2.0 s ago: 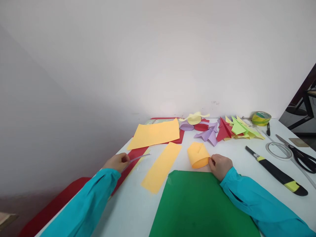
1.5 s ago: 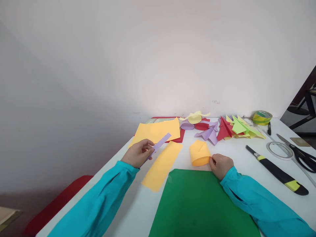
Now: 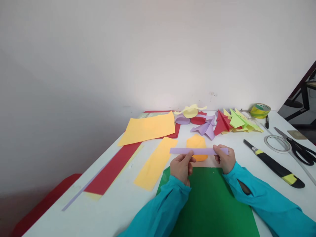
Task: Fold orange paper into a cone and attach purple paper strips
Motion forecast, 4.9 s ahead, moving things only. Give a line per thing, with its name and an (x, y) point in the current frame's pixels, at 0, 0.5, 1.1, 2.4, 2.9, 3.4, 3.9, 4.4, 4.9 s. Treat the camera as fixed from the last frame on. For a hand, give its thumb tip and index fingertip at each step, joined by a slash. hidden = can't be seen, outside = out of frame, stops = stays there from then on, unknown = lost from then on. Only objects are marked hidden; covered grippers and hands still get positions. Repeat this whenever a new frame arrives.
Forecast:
short purple paper strip: (199, 151) (199, 149) (192, 150) (204, 144) (204, 144) (201, 144) (197, 142) (195, 142) (199, 141)
folded orange paper cone: (197, 145) (197, 145) (191, 142) (208, 133) (207, 137) (207, 135) (204, 132) (203, 132) (200, 135)
left hand: (195, 150)/(193, 158) (195, 150)/(200, 155) (193, 148)/(199, 157) (204, 145)/(208, 144) (205, 146)/(207, 146) (204, 146)/(205, 143) (201, 144)/(201, 141) (201, 144)/(200, 141) (196, 143)/(196, 138)
right hand: (214, 146)/(215, 157) (208, 143)/(213, 153) (210, 148)/(215, 156) (215, 150)/(217, 160) (215, 151)/(217, 162) (214, 153)/(216, 163) (221, 147)/(217, 161) (218, 150)/(217, 161) (222, 146)/(222, 157)

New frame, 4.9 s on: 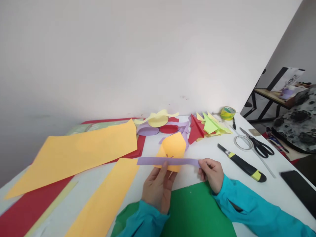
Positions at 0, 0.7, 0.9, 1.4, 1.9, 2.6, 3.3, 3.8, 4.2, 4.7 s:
short purple paper strip: (170, 161) (198, 152) (202, 152) (206, 153) stops
folded orange paper cone: (172, 150) (174, 165) (175, 165) (171, 165) (160, 171) (168, 170) (168, 170) (171, 168) (173, 167) (172, 165)
thin white tape roll: (244, 143) (244, 143) (244, 143) (243, 143) (203, 150) (206, 153) (207, 160) stops
left hand: (167, 162)/(167, 155) (168, 173)/(170, 165) (169, 173)/(171, 165) (165, 173)/(166, 163) (170, 172)/(170, 170) (184, 186)/(181, 182) (142, 187)/(152, 187) (152, 184)/(154, 187) (160, 184)/(160, 188) (164, 187)/(165, 187)
right hand: (199, 159)/(199, 172) (216, 154)/(217, 159) (221, 155)/(223, 158) (244, 148)/(242, 148) (210, 158)/(208, 157) (203, 158)/(204, 158) (196, 165)/(196, 173) (192, 165)/(189, 170) (193, 164)/(186, 173) (188, 165)/(191, 174)

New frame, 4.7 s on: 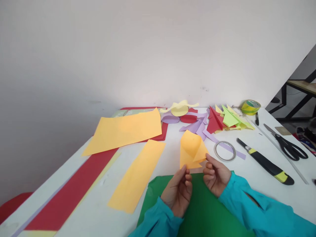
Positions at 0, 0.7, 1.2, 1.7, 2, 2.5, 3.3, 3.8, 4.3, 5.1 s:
folded orange paper cone: (193, 150) (191, 150) (190, 150) (190, 149) (187, 150) (185, 151) (191, 149) (191, 148) (191, 147) (195, 163)
left hand: (185, 168)/(186, 168) (188, 170)/(190, 169) (186, 169)/(188, 168) (187, 169)/(188, 168) (189, 168)/(190, 169) (194, 169)/(196, 172) (183, 166)/(186, 165) (182, 165)/(183, 163) (184, 166)/(186, 164) (182, 160)/(188, 162)
right hand: (206, 154)/(209, 161) (203, 156)/(205, 162) (201, 159)/(206, 166) (200, 160)/(205, 168) (198, 162)/(202, 170) (197, 165)/(200, 173) (202, 158)/(204, 165) (201, 161)/(204, 169) (198, 164)/(201, 170) (194, 180)/(197, 181)

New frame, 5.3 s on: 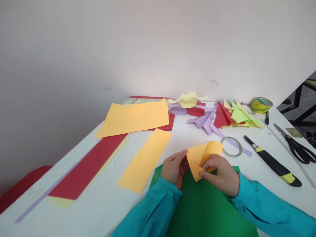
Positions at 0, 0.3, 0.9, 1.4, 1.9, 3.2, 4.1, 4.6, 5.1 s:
folded orange paper cone: (203, 157) (201, 156) (203, 155) (202, 158) (203, 155) (196, 139) (196, 143) stops
left hand: (189, 149)/(192, 152) (189, 150)/(189, 151) (192, 153)/(191, 152) (189, 152)/(188, 154) (196, 155)/(199, 158) (193, 157)/(191, 155) (193, 158)/(194, 156) (196, 160)/(199, 156) (194, 160)/(197, 156)
right hand: (199, 172)/(204, 176) (200, 172)/(204, 175) (195, 169)/(199, 178) (194, 172)/(199, 181) (199, 167)/(200, 173) (209, 150)/(211, 153) (204, 158)/(205, 154) (205, 156)/(205, 150) (206, 157)/(206, 149)

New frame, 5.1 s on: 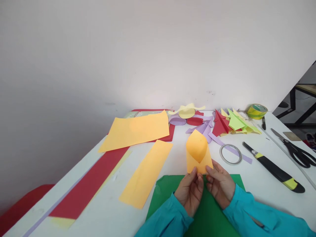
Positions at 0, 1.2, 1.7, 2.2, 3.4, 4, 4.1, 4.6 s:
folded orange paper cone: (198, 153) (199, 151) (201, 151) (204, 150) (203, 150) (204, 150) (205, 150) (208, 153)
left hand: (195, 170)/(197, 166) (194, 167)/(198, 164) (204, 176)/(201, 171) (205, 168)/(206, 158) (203, 168)/(207, 161) (203, 169)/(209, 156) (203, 168)/(209, 156) (206, 167)/(212, 158)
right hand: (206, 166)/(206, 157) (216, 158)/(210, 163) (215, 163)/(220, 158) (208, 167)/(208, 158) (209, 169)/(205, 162) (213, 172)/(208, 159) (216, 171)/(212, 156) (234, 154)/(234, 152)

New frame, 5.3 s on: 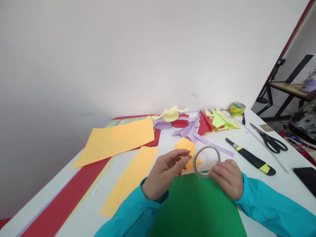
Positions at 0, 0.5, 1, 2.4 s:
thin white tape roll: (206, 161) (197, 182) (220, 180) (217, 172)
left hand: (190, 157)/(190, 154) (194, 167)/(198, 160) (218, 191)/(220, 189) (215, 189)/(214, 177)
right hand: (214, 175)/(207, 174) (210, 188)/(201, 185) (224, 164)/(217, 156) (233, 146)/(229, 141)

